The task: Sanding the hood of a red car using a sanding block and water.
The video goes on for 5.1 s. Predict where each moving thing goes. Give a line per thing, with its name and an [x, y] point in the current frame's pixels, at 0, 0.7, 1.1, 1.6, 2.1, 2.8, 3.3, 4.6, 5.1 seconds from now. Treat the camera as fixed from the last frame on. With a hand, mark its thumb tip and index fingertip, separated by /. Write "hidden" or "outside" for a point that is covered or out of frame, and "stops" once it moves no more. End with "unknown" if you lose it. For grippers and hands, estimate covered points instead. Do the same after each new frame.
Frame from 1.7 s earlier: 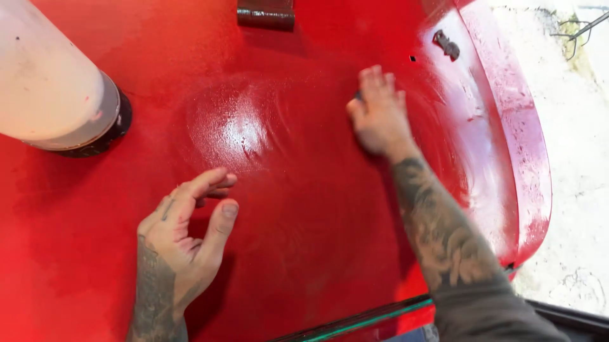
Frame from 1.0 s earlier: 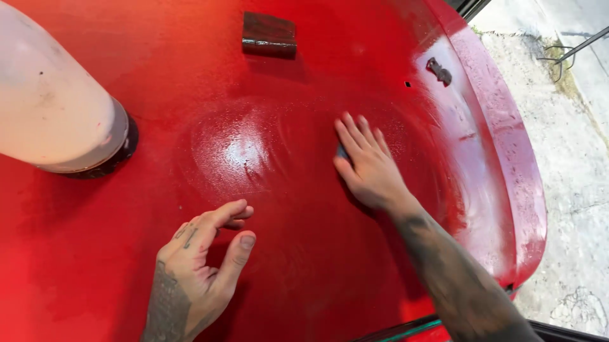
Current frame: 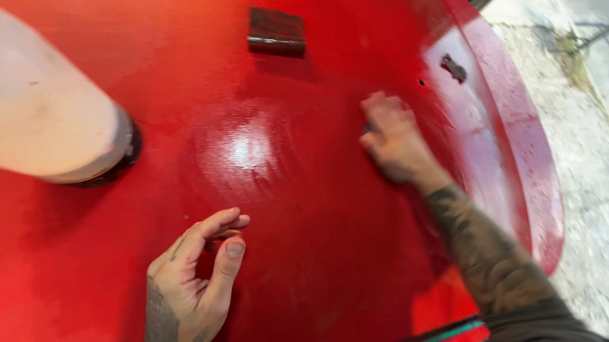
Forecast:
blue and black sanding block: [369, 130] [324, 89] [285, 103] [291, 109] [250, 165] [273, 160] [262, 116] [277, 126] [226, 186]
left hand: [237, 236]/[231, 211] [232, 233]/[229, 210] [244, 241]/[239, 217] [228, 232]/[231, 209] [226, 239]/[224, 215] [224, 238]/[227, 216] [230, 233]/[234, 213] [191, 229]/[206, 211] [212, 232]/[223, 217]
right hand: [365, 131]/[371, 95] [314, 101]/[319, 64] [283, 119]/[285, 77] [278, 119]/[276, 77] [250, 164]/[240, 117] [271, 164]/[263, 119] [255, 133]/[255, 91] [266, 144]/[259, 100] [239, 193]/[224, 147]

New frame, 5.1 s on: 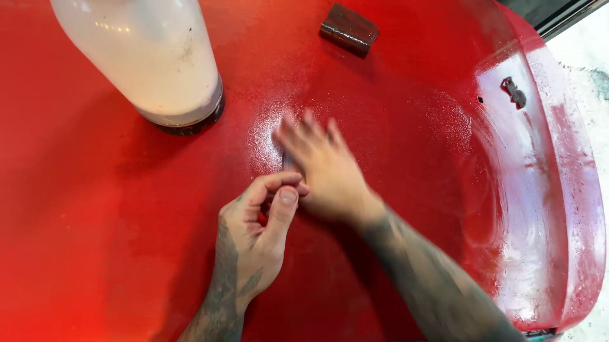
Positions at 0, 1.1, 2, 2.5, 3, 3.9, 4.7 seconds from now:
blue and black sanding block: [288, 160] [313, 144] [361, 135] hidden hidden hidden hidden
left hand: [290, 189]/[297, 180] [288, 192]/[296, 182] [285, 191]/[293, 181] [290, 188]/[297, 180] [285, 187]/[298, 180] [273, 188]/[291, 181] [265, 181]/[286, 175]
right hand: [298, 168]/[294, 124] [315, 150]/[317, 109] [357, 130]/[367, 93] [337, 136]/[347, 99] [342, 126]/[350, 90] [328, 131]/[334, 93] [321, 132]/[323, 95]

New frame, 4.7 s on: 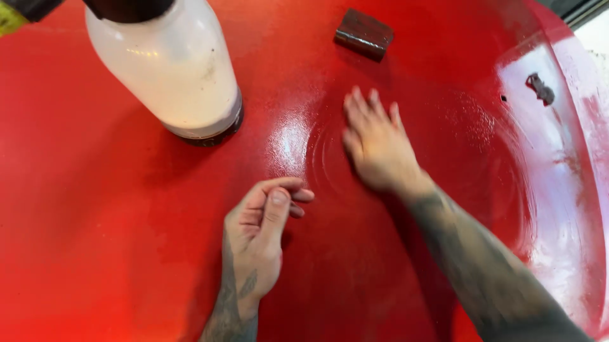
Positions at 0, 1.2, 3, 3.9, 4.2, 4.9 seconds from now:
left hand: [281, 190]/[301, 183] [291, 201]/[312, 195] [319, 198]/[333, 202] [316, 214]/[328, 206] [315, 214]/[329, 207] [302, 212]/[315, 205]
right hand: [335, 137]/[336, 100] [299, 166]/[299, 120] unknown

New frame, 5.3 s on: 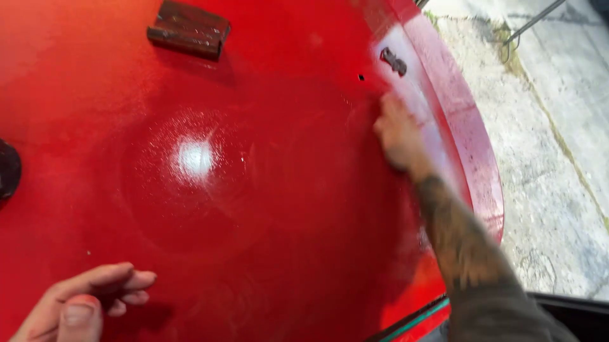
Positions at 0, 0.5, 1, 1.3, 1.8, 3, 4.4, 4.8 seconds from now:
left hand: [88, 297]/[117, 274] [64, 309]/[108, 282] [52, 319]/[106, 286] [59, 322]/[110, 291] [69, 326]/[117, 293] [85, 317]/[127, 288] [82, 311]/[124, 294] [47, 322]/[104, 293]
right hand: [374, 123]/[381, 95] [367, 119]/[374, 92] [363, 110]/[369, 83] [357, 113]/[364, 84] [353, 96]/[360, 69] [339, 70]/[344, 45] [333, 60]/[336, 33] [346, 70]/[349, 44]

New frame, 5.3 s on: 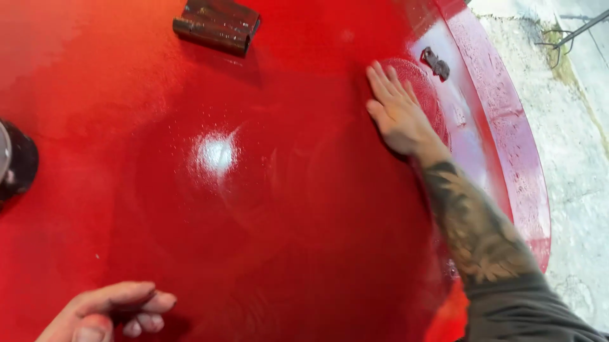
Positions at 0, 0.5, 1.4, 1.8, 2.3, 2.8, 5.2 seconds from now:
blue and black sanding block: hidden hidden hidden [442, 95] [443, 99] [444, 103] [424, 69]
left hand: [92, 309]/[138, 286] [90, 300]/[135, 279] [91, 302]/[128, 285] [106, 312]/[120, 279] [90, 305]/[139, 287] [87, 304]/[134, 284] unknown
right hand: [380, 93]/[385, 60] [389, 88]/[398, 60] [428, 119]/[438, 91] [433, 110]/[442, 84] [410, 105]/[419, 79] [433, 102]/[455, 84] [424, 84]/[430, 65]

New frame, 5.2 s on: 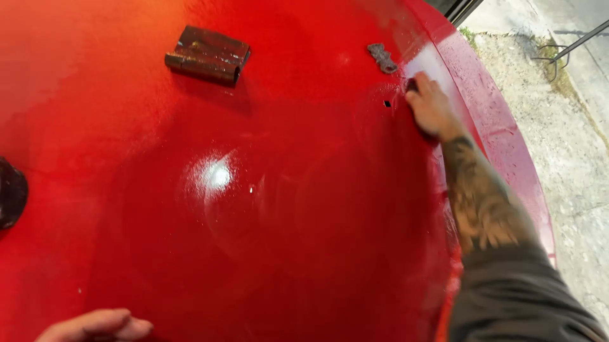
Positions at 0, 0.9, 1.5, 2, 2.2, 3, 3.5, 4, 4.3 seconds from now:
blue and black sanding block: [412, 86] [410, 115] [406, 150] [417, 147] [430, 163] [381, 171] [359, 156] [346, 135] [331, 139]
right hand: [413, 101]/[418, 82] [417, 132]/[420, 109] [414, 158]/[422, 130] [411, 169]/[421, 139] [416, 169]/[425, 139] [382, 168]/[386, 133] [365, 168]/[369, 131] [343, 160]/[345, 122] [330, 163]/[330, 124]

